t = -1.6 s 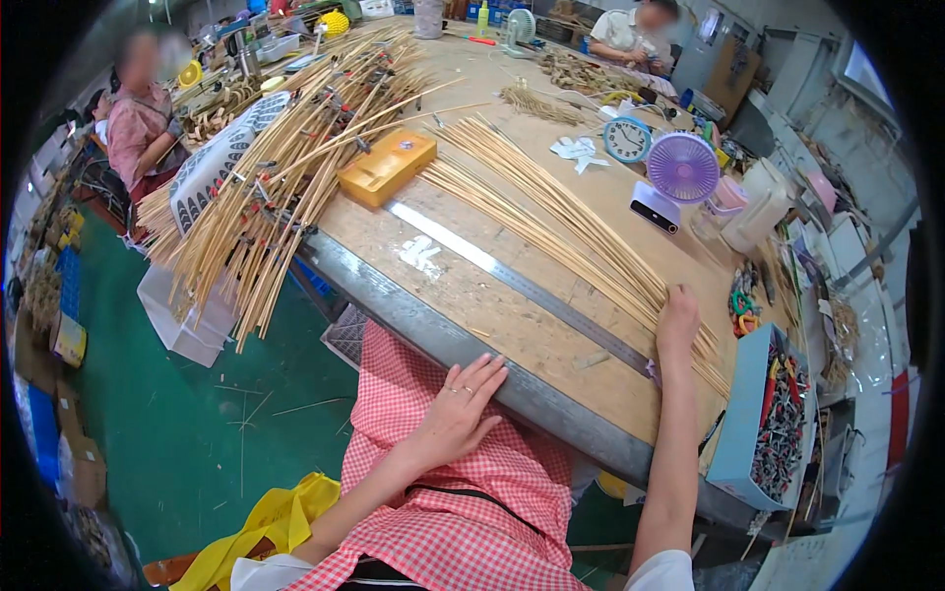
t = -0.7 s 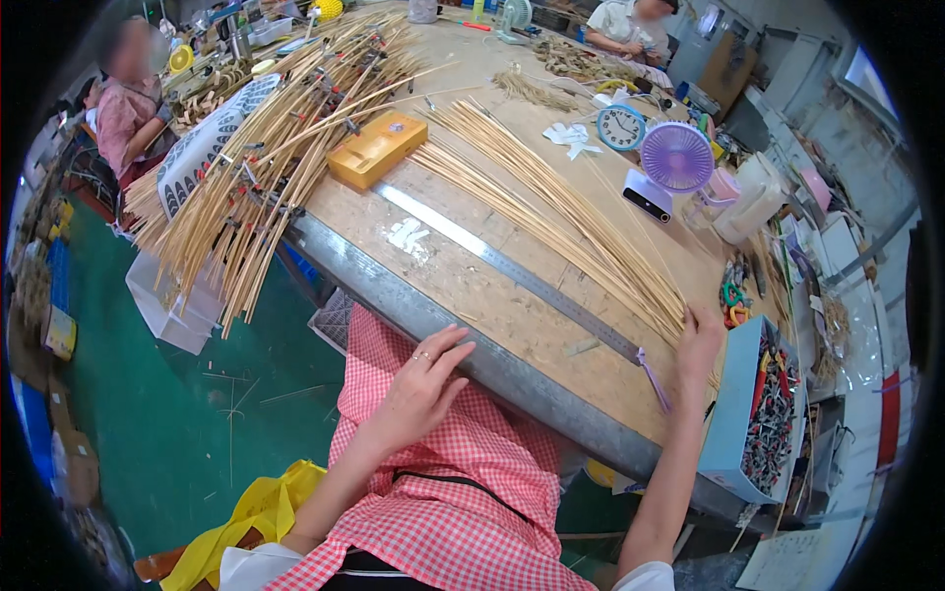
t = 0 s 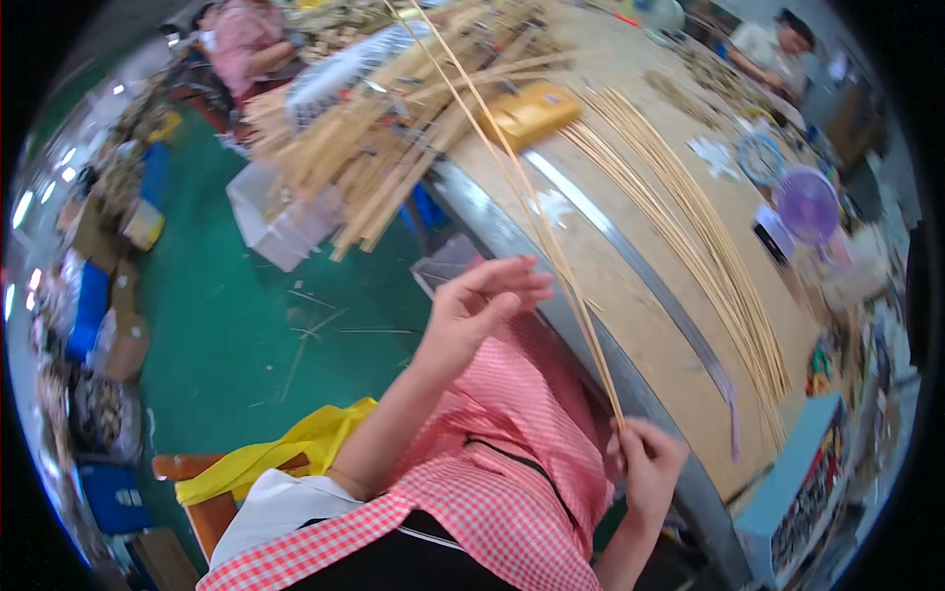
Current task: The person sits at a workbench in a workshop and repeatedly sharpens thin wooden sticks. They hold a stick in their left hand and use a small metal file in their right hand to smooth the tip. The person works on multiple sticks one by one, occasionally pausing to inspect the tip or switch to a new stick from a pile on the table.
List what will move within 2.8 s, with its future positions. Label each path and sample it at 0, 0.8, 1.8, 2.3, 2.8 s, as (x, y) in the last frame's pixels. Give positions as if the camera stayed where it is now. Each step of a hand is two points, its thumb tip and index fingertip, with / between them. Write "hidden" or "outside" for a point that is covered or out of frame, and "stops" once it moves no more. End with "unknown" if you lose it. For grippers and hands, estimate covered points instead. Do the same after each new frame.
bunch of thin wooden sticks: (534, 214) (502, 293) (490, 281) (475, 296) (482, 288)
left hand: (517, 298)/(529, 259) (499, 280)/(509, 273) (500, 289)/(509, 287) (475, 287)/(485, 290) (499, 303)/(505, 304)
right hand: (624, 430)/(614, 425) (604, 440)/(597, 431) (610, 456)/(608, 436) (747, 371)/(746, 364) (784, 335)/(782, 329)

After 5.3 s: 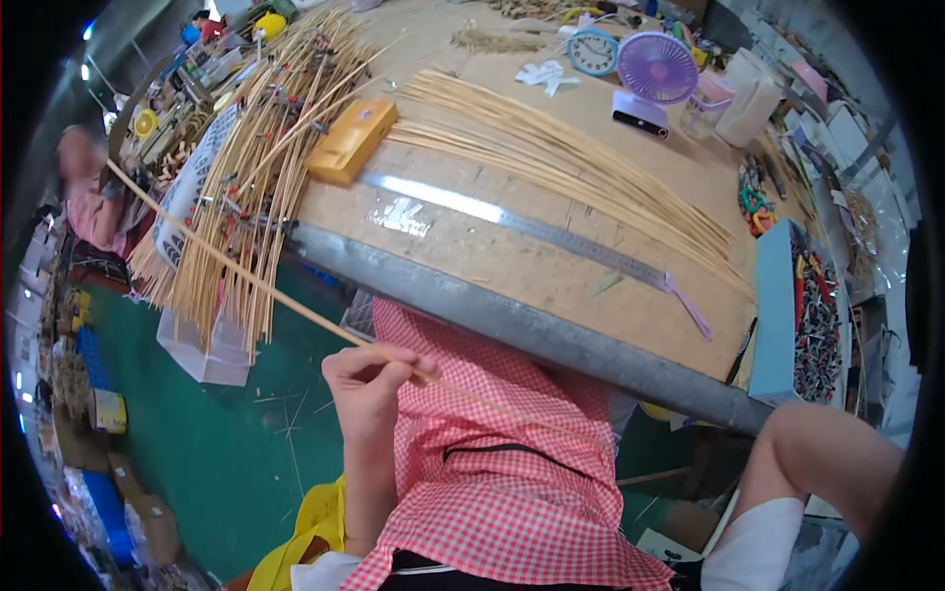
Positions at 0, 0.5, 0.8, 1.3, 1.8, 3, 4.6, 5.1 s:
bunch of thin wooden sticks: (351, 338) (352, 347) (386, 334) (344, 318) (345, 308) (344, 315) (584, 202) (612, 211)
left hand: (408, 362)/(411, 355) (406, 367)/(410, 370) (434, 363)/(439, 355) (415, 356)/(422, 349) (417, 351)/(424, 343) (382, 331)/(391, 324) (531, 295)/(536, 279) (537, 312)/(539, 297)

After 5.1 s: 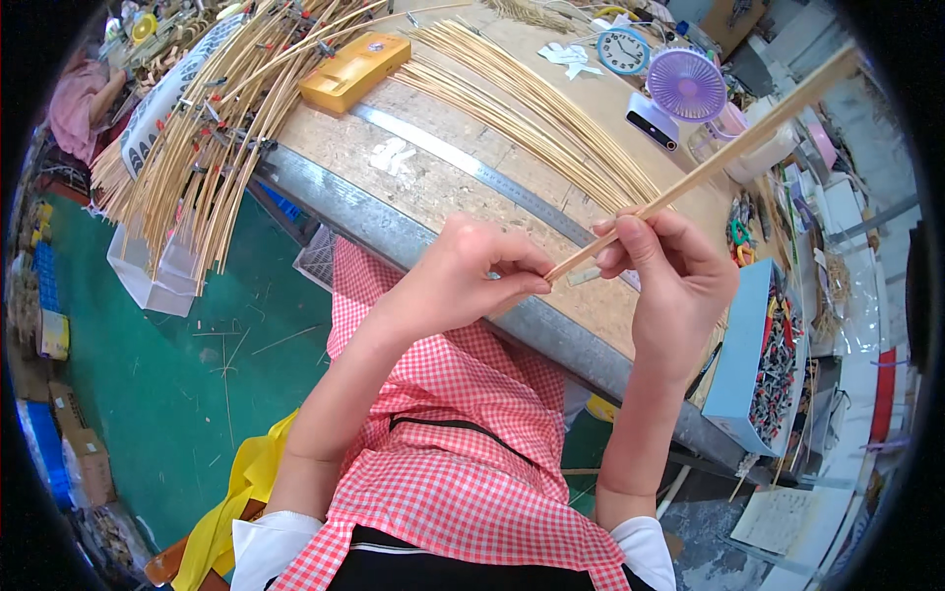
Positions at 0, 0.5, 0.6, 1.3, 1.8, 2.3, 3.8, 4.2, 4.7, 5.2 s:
bunch of thin wooden sticks: (650, 208) (630, 219) (632, 223) (636, 185) (562, 177) (517, 205) (226, 197) (263, 169) (573, 257) (574, 271)
red-tipped metal clip: hidden hidden hidden hidden hidden hidden (642, 332) (612, 337) (529, 330) (518, 329)
left hand: (537, 289)/(544, 274) (540, 294)/(544, 282) (540, 292)/(545, 280) (535, 240)/(551, 211) (470, 251)/(482, 243) (438, 297)/(451, 289) (239, 242)/(257, 227) (274, 238)/(296, 226) (482, 331)/(494, 319) (483, 336)/(497, 321)
right hand: (626, 218)/(622, 213) (587, 255)/(589, 250) (594, 249)/(594, 245) (611, 189)/(598, 200) (741, 295)/(742, 284) (744, 368)/(754, 362) (642, 326)/(651, 307) (621, 346)/(626, 325) (531, 347)/(532, 321) (526, 340)/(521, 318)

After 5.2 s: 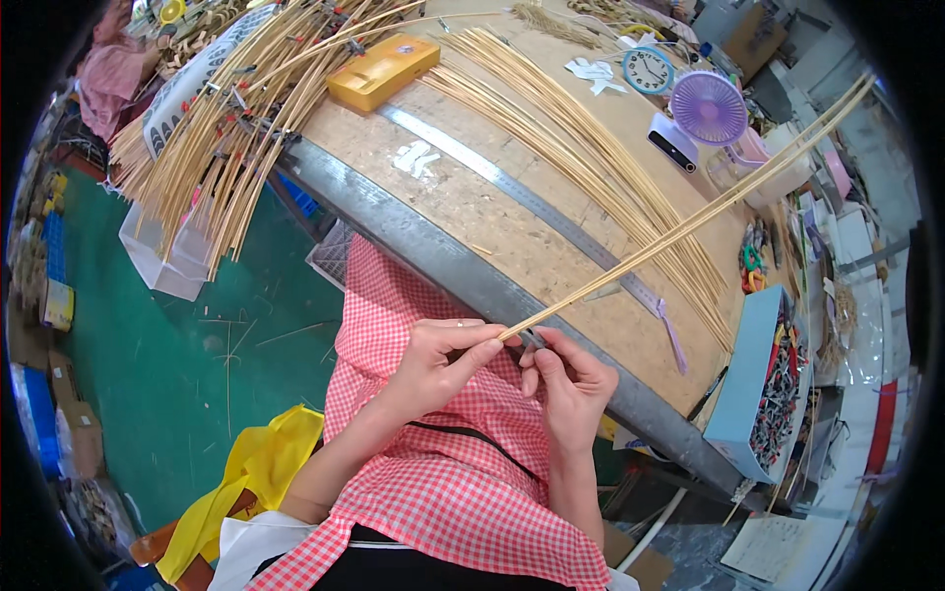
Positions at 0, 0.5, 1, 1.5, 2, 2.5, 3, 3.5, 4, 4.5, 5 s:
bunch of thin wooden sticks: (591, 287) (594, 314) (595, 331) (599, 326) (604, 350) (577, 328) (580, 321) (609, 348) (596, 349) stops
red-tipped metal clip: (532, 340) (533, 354) (537, 369) (538, 367) (523, 390) (489, 393) (506, 381) (525, 371) (518, 341) stops
left hand: (496, 345)/(511, 331) (505, 358)/(518, 359) (517, 369)/(531, 380) (519, 368)/(530, 380) (500, 370)/(508, 384) (504, 371)/(506, 354) (523, 372)/(517, 358) (510, 352)/(517, 337) (503, 357)/(506, 347) (490, 359)/(496, 348) (493, 363)/(501, 351)
right hand: (538, 352)/(535, 330) (536, 362)/(533, 343) (538, 371)/(534, 355) (539, 374)/(534, 353) (581, 358)/(570, 346) (540, 344)/(539, 342) (552, 338)/(547, 339) (567, 352)/(568, 342) (566, 351)/(565, 345) (552, 354)/(554, 342) (551, 354)/(553, 343)

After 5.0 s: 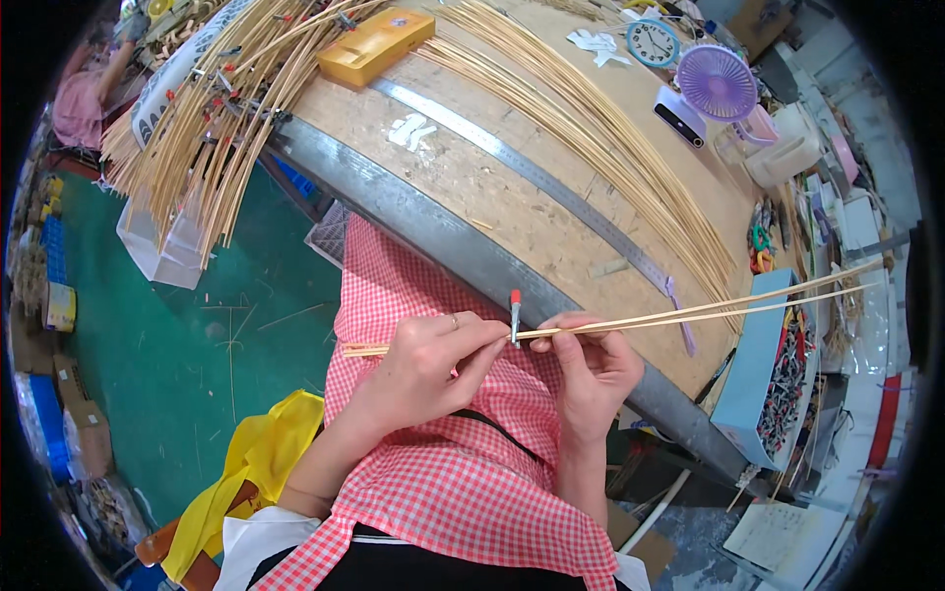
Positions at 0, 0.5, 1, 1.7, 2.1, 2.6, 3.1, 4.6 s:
bunch of thin wooden sticks: (598, 327) (598, 332) (601, 338) (597, 340) (592, 317) (572, 313) (555, 348) (555, 252)
red-tipped metal clip: (515, 318) (526, 345) (529, 350) (515, 371) (490, 366) hidden hidden hidden
left hand: (495, 344)/(504, 332) (507, 353)/(522, 346) (510, 356)/(526, 354) (505, 345)/(511, 357) (491, 325)/(502, 298) (497, 334)/(505, 318) (502, 363)/(504, 344) (453, 309)/(458, 304)
right hand: (557, 335)/(559, 323) (527, 346)/(520, 323) (532, 355)/(527, 330) (560, 340)/(565, 337) (536, 329)/(536, 327) (532, 343)/(535, 322) (595, 342)/(592, 344) (735, 338)/(737, 326)

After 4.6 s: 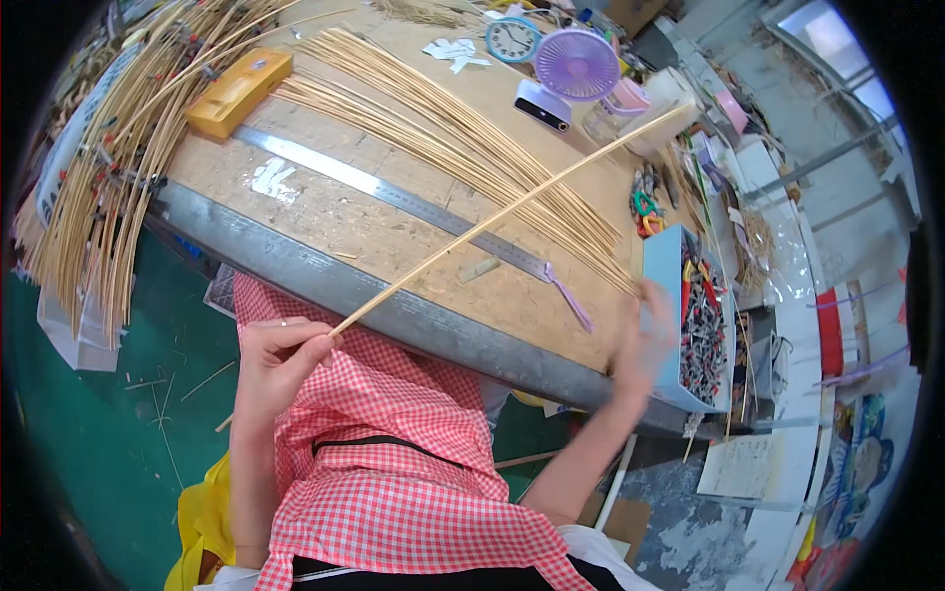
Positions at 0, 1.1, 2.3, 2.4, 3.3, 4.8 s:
bunch of thin wooden sticks: (421, 267) (395, 267) (409, 305) (409, 308) (420, 310) (389, 365)
dark metal clip: hidden (725, 364) (400, 345) (395, 344) (398, 338) hidden
left hand: (334, 343)/(339, 337) (332, 324)/(339, 323) (356, 340)/(356, 333) (359, 343)/(361, 335) (355, 342)/(366, 327) (363, 389)/(365, 368)
right hand: (631, 308)/(631, 296) (718, 354)/(728, 354) (411, 356)/(404, 340) (405, 356)/(397, 340) (407, 354)/(402, 334) (374, 376)/(369, 361)

